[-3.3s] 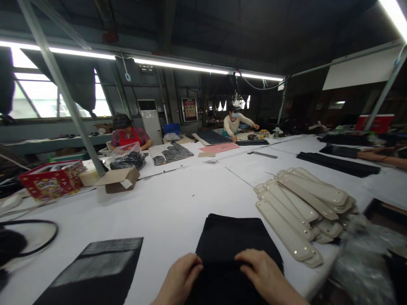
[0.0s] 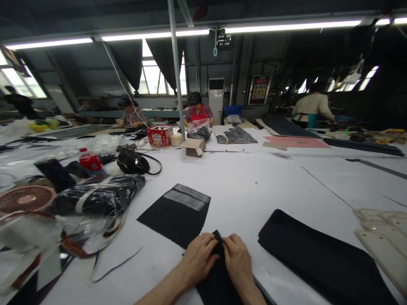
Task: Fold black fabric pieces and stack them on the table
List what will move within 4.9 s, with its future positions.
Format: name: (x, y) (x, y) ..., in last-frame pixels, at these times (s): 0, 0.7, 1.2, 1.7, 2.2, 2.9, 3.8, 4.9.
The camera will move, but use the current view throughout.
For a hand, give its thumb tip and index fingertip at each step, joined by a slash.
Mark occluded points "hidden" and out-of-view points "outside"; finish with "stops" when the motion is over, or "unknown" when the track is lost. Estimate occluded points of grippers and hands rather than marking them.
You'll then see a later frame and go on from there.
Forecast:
black fabric piece: (219, 280) (215, 277) (215, 277) (215, 282) (221, 290) (228, 302) outside outside
left hand: (216, 257)/(221, 246) (217, 250)/(222, 236) (215, 246)/(218, 232) (214, 243)/(222, 236) (216, 251)/(225, 240) (222, 262)/(235, 251) (231, 279)/(255, 279) (223, 284)/(252, 280)
right hand: (227, 243)/(221, 242) (225, 252)/(218, 238) (225, 251)/(217, 241) (226, 250)/(218, 237) (233, 259)/(224, 246) (247, 279)/(236, 267) outside/(257, 300) outside

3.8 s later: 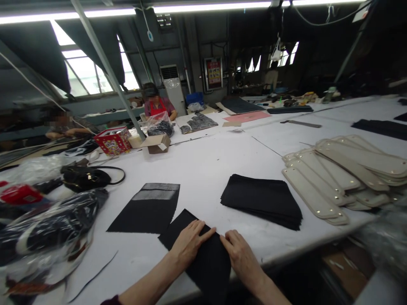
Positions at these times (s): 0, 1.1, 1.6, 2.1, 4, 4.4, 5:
black fabric piece: (205, 258) (208, 257) (217, 251) (243, 224) (259, 194) stops
black fabric piece: (145, 212) (145, 212) (145, 212) (145, 212) (132, 211) (157, 223) (204, 246)
left hand: (200, 237)/(216, 228) (195, 243)/(216, 230) (205, 236)/(212, 232) (227, 215)/(229, 217) (121, 206)/(124, 206) unknown
right hand: (227, 245)/(219, 241) (235, 252)/(227, 244) (232, 251)/(233, 245) (266, 222)/(257, 220) (169, 208)/(164, 208) (164, 208)/(163, 209) (201, 218)/(201, 220)

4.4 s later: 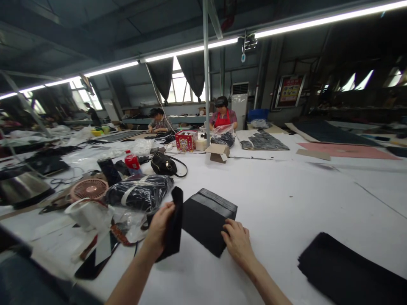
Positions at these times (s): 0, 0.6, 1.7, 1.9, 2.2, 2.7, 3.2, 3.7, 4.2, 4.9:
black fabric piece: (217, 245) outside (266, 304) (265, 303) (262, 300) (262, 299) (259, 299) outside outside outside
right hand: (224, 231)/(221, 230) (272, 277)/(268, 277) (269, 270)/(261, 257) (268, 271)/(259, 256) (268, 273)/(258, 256) (268, 273)/(256, 257) (266, 272)/(256, 257) (274, 279)/(264, 263) (284, 292)/(271, 272) outside/(289, 298)

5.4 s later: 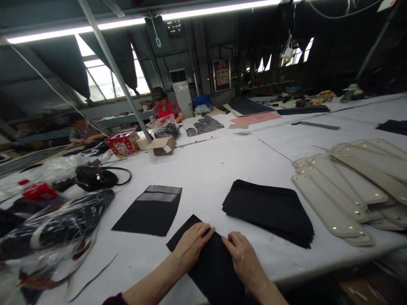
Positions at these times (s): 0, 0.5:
left hand: (202, 241)/(218, 230) (211, 248)/(225, 236)
right hand: (230, 247)/(222, 244) (239, 254)/(230, 249)

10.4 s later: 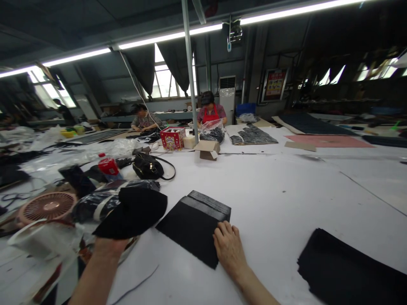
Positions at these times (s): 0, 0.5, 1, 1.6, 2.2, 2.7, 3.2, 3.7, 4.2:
black fabric piece: (208, 252) (248, 302) outside outside outside outside outside outside outside
right hand: (217, 234)/(215, 236) (263, 260)/(261, 274) (264, 272)/(258, 270) (257, 273)/(249, 259) (256, 278)/(244, 260) (255, 278)/(244, 258) (254, 277)/(242, 259) (253, 274)/(242, 260) (266, 293)/(254, 275)

